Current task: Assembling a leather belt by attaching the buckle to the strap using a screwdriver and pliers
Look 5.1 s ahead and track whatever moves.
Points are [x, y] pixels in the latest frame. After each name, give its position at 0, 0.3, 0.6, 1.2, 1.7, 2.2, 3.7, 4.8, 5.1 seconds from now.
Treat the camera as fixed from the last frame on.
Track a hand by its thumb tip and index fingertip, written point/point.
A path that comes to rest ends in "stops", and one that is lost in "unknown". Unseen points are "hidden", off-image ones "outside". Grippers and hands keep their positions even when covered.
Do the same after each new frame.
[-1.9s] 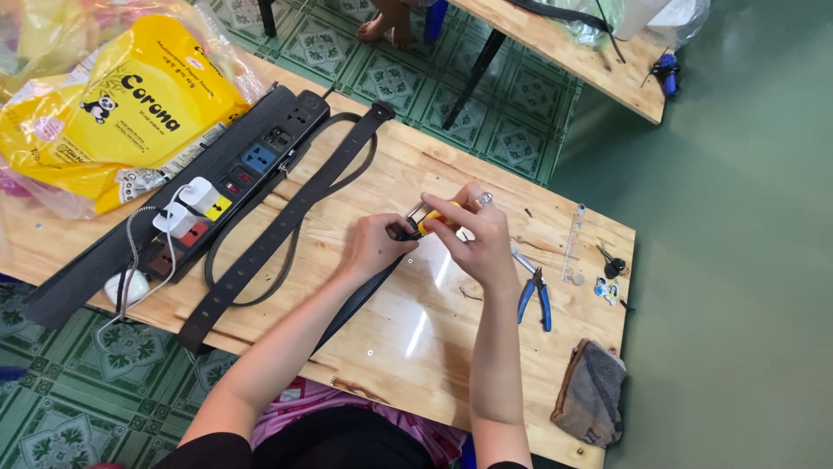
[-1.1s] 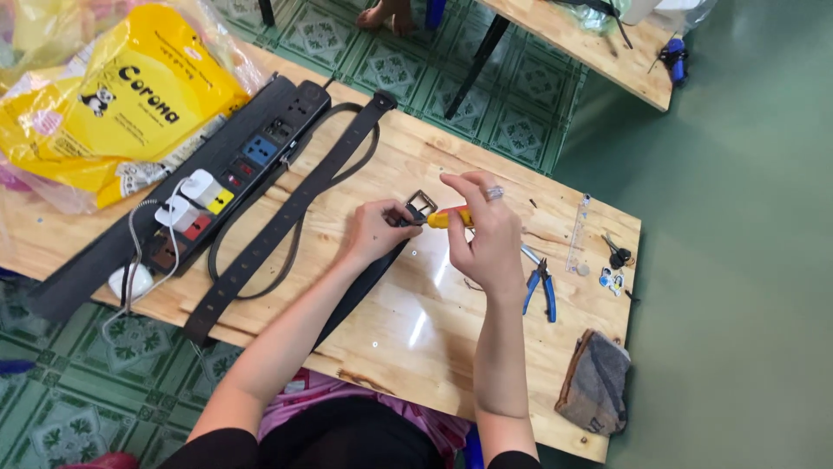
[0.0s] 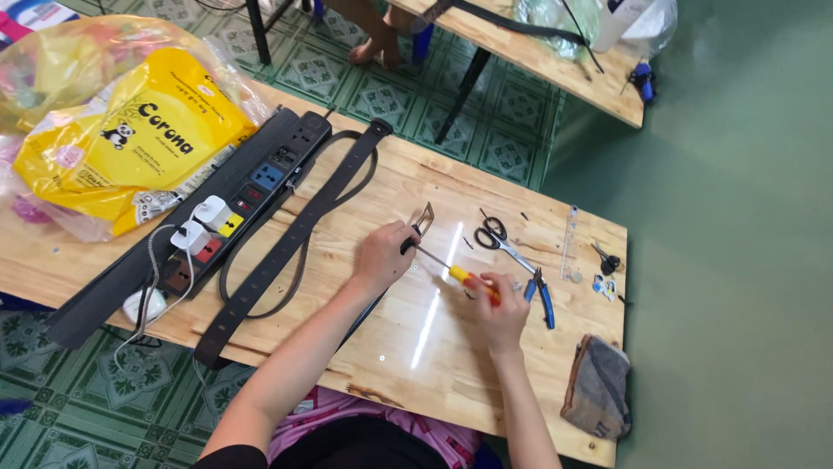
black leather belt with silver buckle: [374, 305] [378, 298] [384, 288] [375, 266] [364, 285] stops
left hand: [412, 247]/[414, 243] [409, 241]/[410, 241] [412, 240]/[414, 242] [406, 229]/[389, 238] [394, 238]/[384, 249] [395, 230]/[380, 238] [399, 241]/[378, 238] stops
right hand: [471, 280]/[481, 278] [452, 293]/[464, 285] [460, 296]/[464, 283] [469, 283]/[471, 272] [456, 283]/[472, 278] [401, 270]/[383, 263] [371, 268]/[363, 259] [375, 263]/[362, 261] [398, 245]/[390, 244]

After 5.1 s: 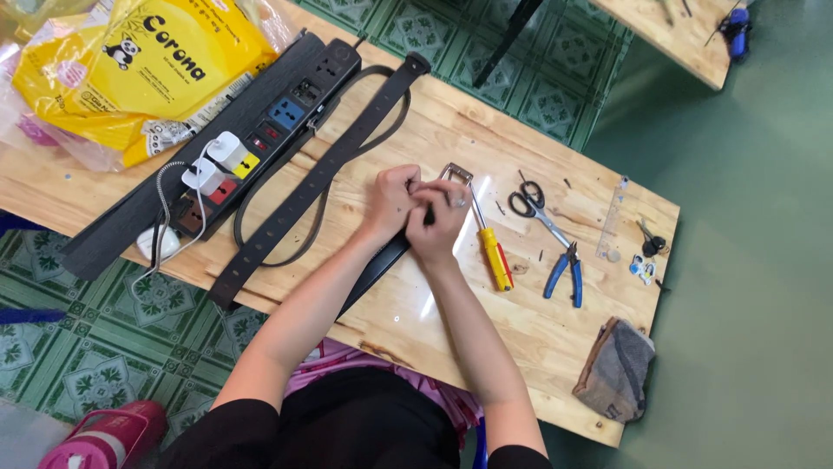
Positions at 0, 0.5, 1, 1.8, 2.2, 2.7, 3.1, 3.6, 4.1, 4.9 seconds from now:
black leather belt with silver buckle: [381, 263] [381, 263] [381, 263] [475, 205] [469, 198] [584, 159] [617, 102] [561, 57] [575, 62] [614, 123]
yellow and red screwdriver: [489, 241] [489, 241] [489, 241] [505, 231] [508, 232] [511, 236] [512, 226] [510, 220] [511, 219] [522, 226]
left hand: [425, 195]/[406, 196] [426, 197]/[404, 198] [423, 200]/[418, 206] [459, 220]/[445, 191] [450, 210]/[443, 185] [497, 172]/[487, 143] [527, 183]/[522, 146] [515, 178]/[518, 136] [526, 186]/[530, 145] [527, 201]/[537, 161]
right hand: [425, 205]/[416, 203] [429, 208]/[419, 200] [452, 269]/[442, 253] [494, 242]/[494, 238] [497, 241]/[494, 237] [496, 244]/[495, 240] [495, 241]/[492, 236] [496, 239]/[496, 229] [485, 241]/[493, 231] [484, 243]/[492, 235]

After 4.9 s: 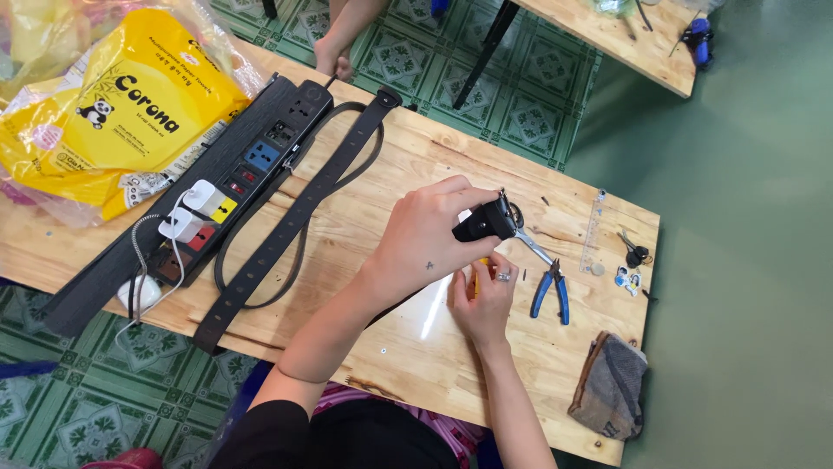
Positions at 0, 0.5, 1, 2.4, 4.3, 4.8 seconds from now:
black leather belt with silver buckle: [478, 225] [474, 218] [416, 284] [402, 270] [394, 283] [394, 282]
left hand: [488, 237]/[495, 197] [482, 228]/[494, 190] [485, 231]/[495, 192] [448, 169]/[432, 189] [325, 1]/[329, 2] unknown
right hand: [461, 272]/[469, 264] [460, 273]/[464, 262] [459, 272]/[461, 265] [425, 219]/[438, 226] [427, 220]/[433, 212] [426, 220]/[435, 210]

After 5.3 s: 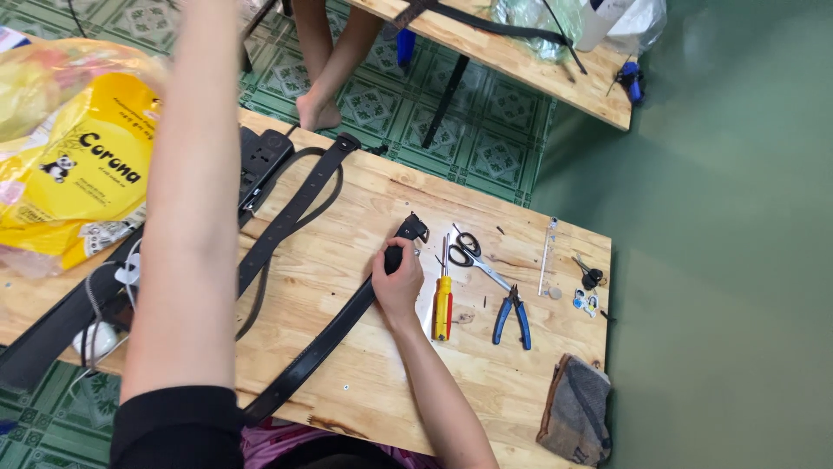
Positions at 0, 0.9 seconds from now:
left hand: [342, 47]/[346, 52] [405, 242]/[384, 249]

